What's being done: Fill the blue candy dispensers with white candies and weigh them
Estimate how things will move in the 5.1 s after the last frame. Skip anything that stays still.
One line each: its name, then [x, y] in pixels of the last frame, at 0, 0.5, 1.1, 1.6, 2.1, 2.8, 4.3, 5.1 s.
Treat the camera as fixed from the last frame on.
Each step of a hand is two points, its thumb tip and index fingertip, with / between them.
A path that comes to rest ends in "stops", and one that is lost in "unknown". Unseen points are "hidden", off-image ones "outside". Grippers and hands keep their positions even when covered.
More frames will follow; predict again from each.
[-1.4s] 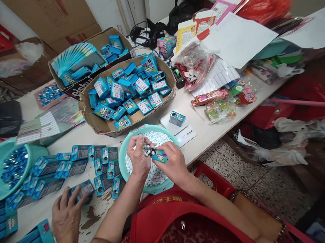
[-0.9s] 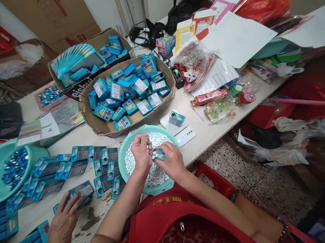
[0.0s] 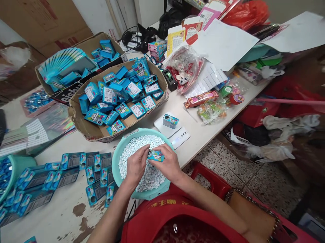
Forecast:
blue candy dispenser: [155, 156] [188, 152] [199, 149] [199, 149] [200, 148] [199, 149] [191, 134] [169, 123]
blue candy dispenser: [170, 121] [170, 121] [170, 121] [170, 121] [170, 121] [170, 121] [123, 130] [83, 146]
left hand: [149, 150]/[151, 146] [153, 151]/[152, 150] [149, 146]/[149, 146] [163, 118]/[167, 118] [165, 115]/[169, 116] [148, 151]/[147, 152] [124, 134]/[114, 127] [98, 143]/[98, 143]
right hand: [150, 158]/[152, 150] [183, 154]/[188, 148] [195, 148]/[200, 144] [197, 147]/[201, 144] [198, 146]/[202, 143] [196, 147]/[201, 144] [187, 132]/[194, 128] [198, 129]/[201, 127]

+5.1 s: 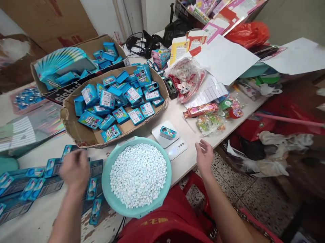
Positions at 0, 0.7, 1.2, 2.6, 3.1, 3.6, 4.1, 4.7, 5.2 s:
blue candy dispenser: [168, 133] [168, 133] [159, 149] [165, 142] [171, 129] stops
blue candy dispenser: hidden hidden [148, 110] [148, 110] [149, 107] [147, 102] [184, 174] [194, 171] [180, 174]
left hand: [90, 151]/[89, 151] [138, 149]/[138, 155] [129, 133]/[135, 145] [140, 140]/[139, 148] [155, 110]/[148, 102] [147, 105]/[142, 104] [147, 158]/[146, 158] [151, 156]/[145, 154] [140, 154]/[141, 156]
right hand: [197, 143]/[200, 140] [187, 148]/[190, 144] [156, 151]/[158, 143] [161, 144]/[164, 137] [180, 130]/[186, 123] [199, 144]/[201, 140] [183, 177]/[188, 169] [192, 171]/[199, 167] [175, 178]/[180, 169]

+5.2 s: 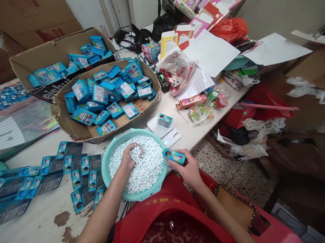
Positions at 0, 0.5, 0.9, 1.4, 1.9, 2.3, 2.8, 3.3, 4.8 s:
blue candy dispenser: [174, 157] [146, 162] [146, 161] [148, 158] [147, 160] [147, 158] [152, 157] [158, 158] [146, 162]
left hand: [136, 144]/[137, 146] [126, 144]/[131, 147] [131, 140]/[132, 145] [133, 139]/[133, 146] [131, 140]/[134, 145] [132, 139]/[136, 144] [134, 140]/[137, 143] [145, 147]/[142, 151] [131, 142]/[132, 145]
right hand: [170, 160]/[174, 153] [142, 165]/[143, 156] [143, 163]/[143, 156] [144, 163]/[144, 155] [144, 163]/[144, 154] [144, 161]/[144, 153] [150, 161]/[151, 152] [155, 162]/[157, 153] [144, 164]/[143, 156]

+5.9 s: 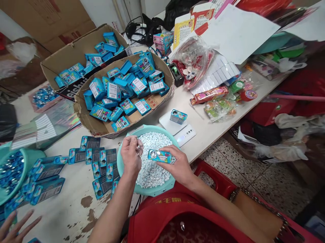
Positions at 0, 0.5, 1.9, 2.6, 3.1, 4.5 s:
blue candy dispenser: [178, 116] [178, 116] [103, 146] [112, 149] stops
blue candy dispenser: [159, 156] [162, 158] [188, 132] [176, 120] [176, 120] [174, 142]
left hand: [139, 138]/[140, 139] [149, 143]/[151, 144] [106, 144]/[94, 140] [144, 135]/[142, 134] [162, 134]/[161, 132] [168, 143]/[168, 130]
right hand: [157, 160]/[158, 151] [160, 165]/[161, 154] [185, 134]/[190, 127] [198, 127]/[201, 124] [203, 138]/[205, 136] [171, 145]/[172, 134]

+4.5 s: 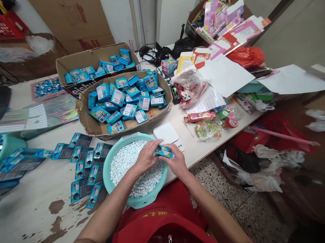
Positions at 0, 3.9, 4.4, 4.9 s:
blue candy dispenser: hidden hidden [151, 105] [158, 102]
bunch of blue candy dispensers: [88, 175] [26, 210] [23, 214] [23, 214]
left hand: [158, 153]/[161, 141] [61, 185]/[48, 194] [84, 198]/[79, 198] [135, 163]/[121, 165]
right hand: [161, 155]/[164, 145] [19, 198]/[33, 171] [108, 129]/[102, 123] [153, 100]/[156, 92]

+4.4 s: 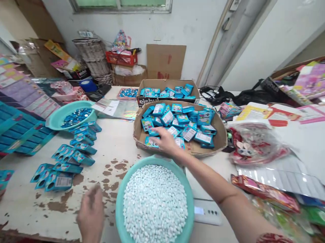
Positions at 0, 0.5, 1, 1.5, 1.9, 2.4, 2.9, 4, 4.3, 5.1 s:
blue candy dispenser: [204, 138] [208, 138] [263, 158] [268, 242] outside outside [187, 219] [178, 205] [178, 204] [193, 223]
left hand: [101, 189]/[98, 185] [155, 189]/[141, 180] [178, 210]/[172, 190] [168, 186]/[166, 178] [170, 186]/[167, 182] [157, 173]/[161, 176] [171, 177]/[170, 184] [169, 171]/[168, 180] [173, 174]/[169, 181] [171, 184]/[169, 180]
right hand: [152, 140]/[151, 132] [201, 133]/[208, 126] [242, 156]/[243, 146] [256, 237]/[259, 228] [229, 240]/[240, 222] outside [175, 217]/[182, 205] [169, 208]/[175, 197] [169, 207]/[174, 195] [185, 227]/[190, 212]

